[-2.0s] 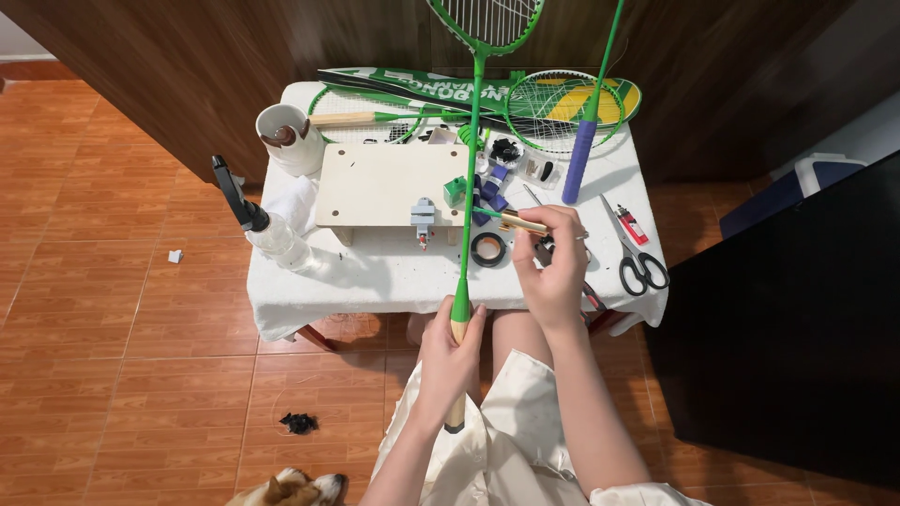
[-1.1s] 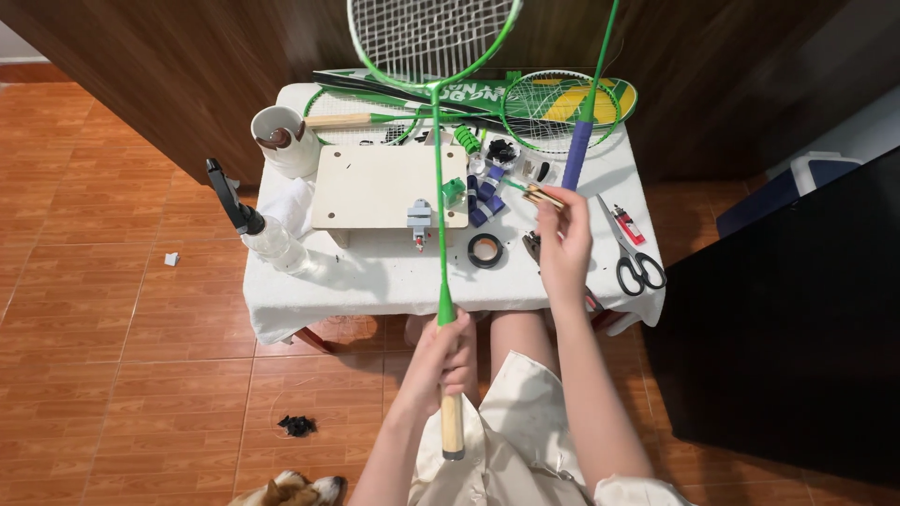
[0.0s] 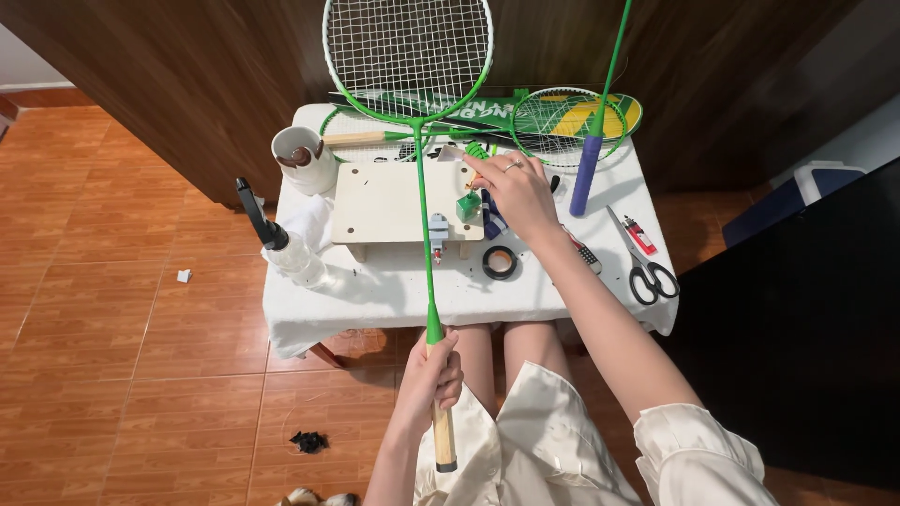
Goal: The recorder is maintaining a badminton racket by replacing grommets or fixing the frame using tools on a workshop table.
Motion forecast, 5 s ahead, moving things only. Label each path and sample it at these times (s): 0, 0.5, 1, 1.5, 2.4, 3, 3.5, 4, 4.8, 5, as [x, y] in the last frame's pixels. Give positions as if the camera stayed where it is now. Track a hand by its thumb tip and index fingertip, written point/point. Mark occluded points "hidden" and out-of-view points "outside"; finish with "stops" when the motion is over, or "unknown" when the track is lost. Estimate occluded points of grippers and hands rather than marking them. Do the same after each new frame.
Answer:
green badminton racket with bare wooden handle: [423, 214] [421, 214] [432, 211] [450, 200] [460, 202] [464, 200] [464, 199] stops
gold nail polish cap with green brush: [478, 180] [478, 183] [533, 190] [492, 263] [503, 268] [502, 269] [505, 267] [517, 267] [518, 279] [510, 273]
left hand: [453, 334]/[452, 343] [451, 333]/[444, 348] [458, 333]/[456, 344] [470, 333]/[466, 341] [476, 337]/[468, 350] [478, 337]/[468, 349] [480, 337]/[468, 351] [480, 339]/[469, 351] [483, 342]/[475, 356] [483, 342]/[477, 357]
right hand: [472, 184]/[466, 156] [475, 189]/[468, 166] [533, 197]/[536, 184] [495, 269]/[506, 253] [501, 275]/[511, 259] [505, 275]/[515, 261] [505, 276]/[515, 263] [517, 276]/[527, 262] [519, 286]/[528, 273] [525, 272]/[525, 278]

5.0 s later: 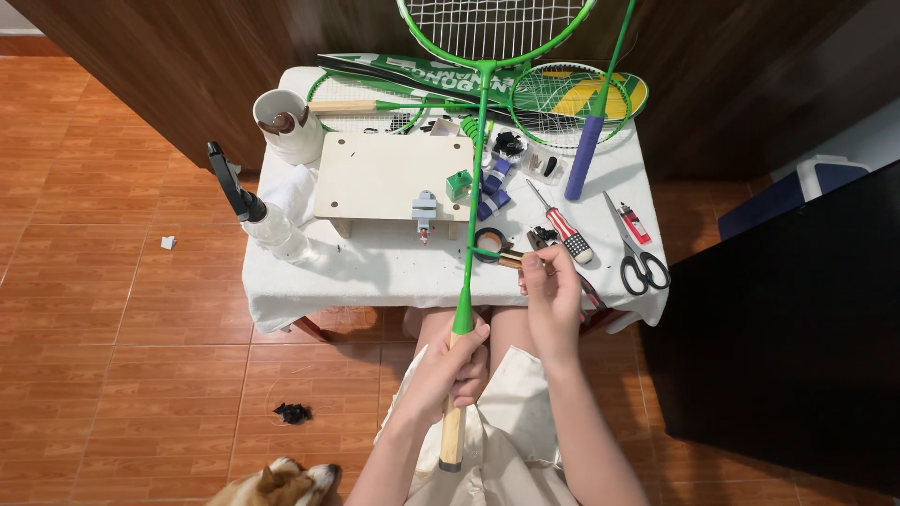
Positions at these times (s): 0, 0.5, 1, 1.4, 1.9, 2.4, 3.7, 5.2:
green badminton racket with bare wooden handle: [475, 179] [474, 176] [479, 176] [482, 177] [481, 177] [483, 179] [483, 176] [494, 179]
gold nail polish cap with green brush: [512, 259] [526, 263] [522, 266] [521, 267] [523, 263] [525, 261] [518, 285] [524, 261]
left hand: [482, 328]/[474, 343] [482, 328]/[474, 344] [488, 326]/[478, 337] [489, 327]/[479, 338] [487, 326]/[482, 333] [485, 325]/[482, 327] [488, 323]/[488, 317] [489, 321]/[479, 324]
right hand: [528, 259]/[527, 264] [542, 258]/[543, 274] [532, 263]/[542, 269] [530, 263]/[540, 270] [534, 257]/[543, 269] [539, 254]/[546, 270] [525, 279]/[540, 292] [536, 255]/[546, 273]

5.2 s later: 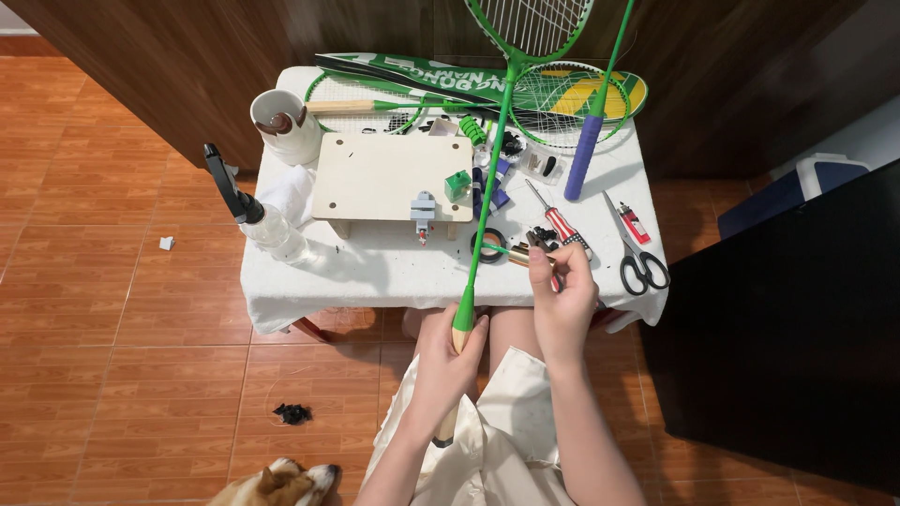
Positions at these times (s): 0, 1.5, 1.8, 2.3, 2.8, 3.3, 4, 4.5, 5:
green badminton racket with bare wooden handle: [491, 176] [405, 155] [400, 152] [408, 152] [466, 152] stops
gold nail polish cap with green brush: [522, 259] [469, 159] [468, 158] [494, 154] [511, 255] [512, 267] stops
left hand: [487, 319]/[477, 321] [419, 302]/[418, 291] [417, 298]/[415, 287] [427, 301]/[422, 288] [461, 309]/[467, 297] [474, 309]/[474, 297] stops
right hand: [533, 252]/[543, 270] [471, 157]/[458, 126] [480, 158]/[453, 126] [500, 157]/[493, 128] [514, 262]/[522, 246] [515, 274]/[526, 261] stops

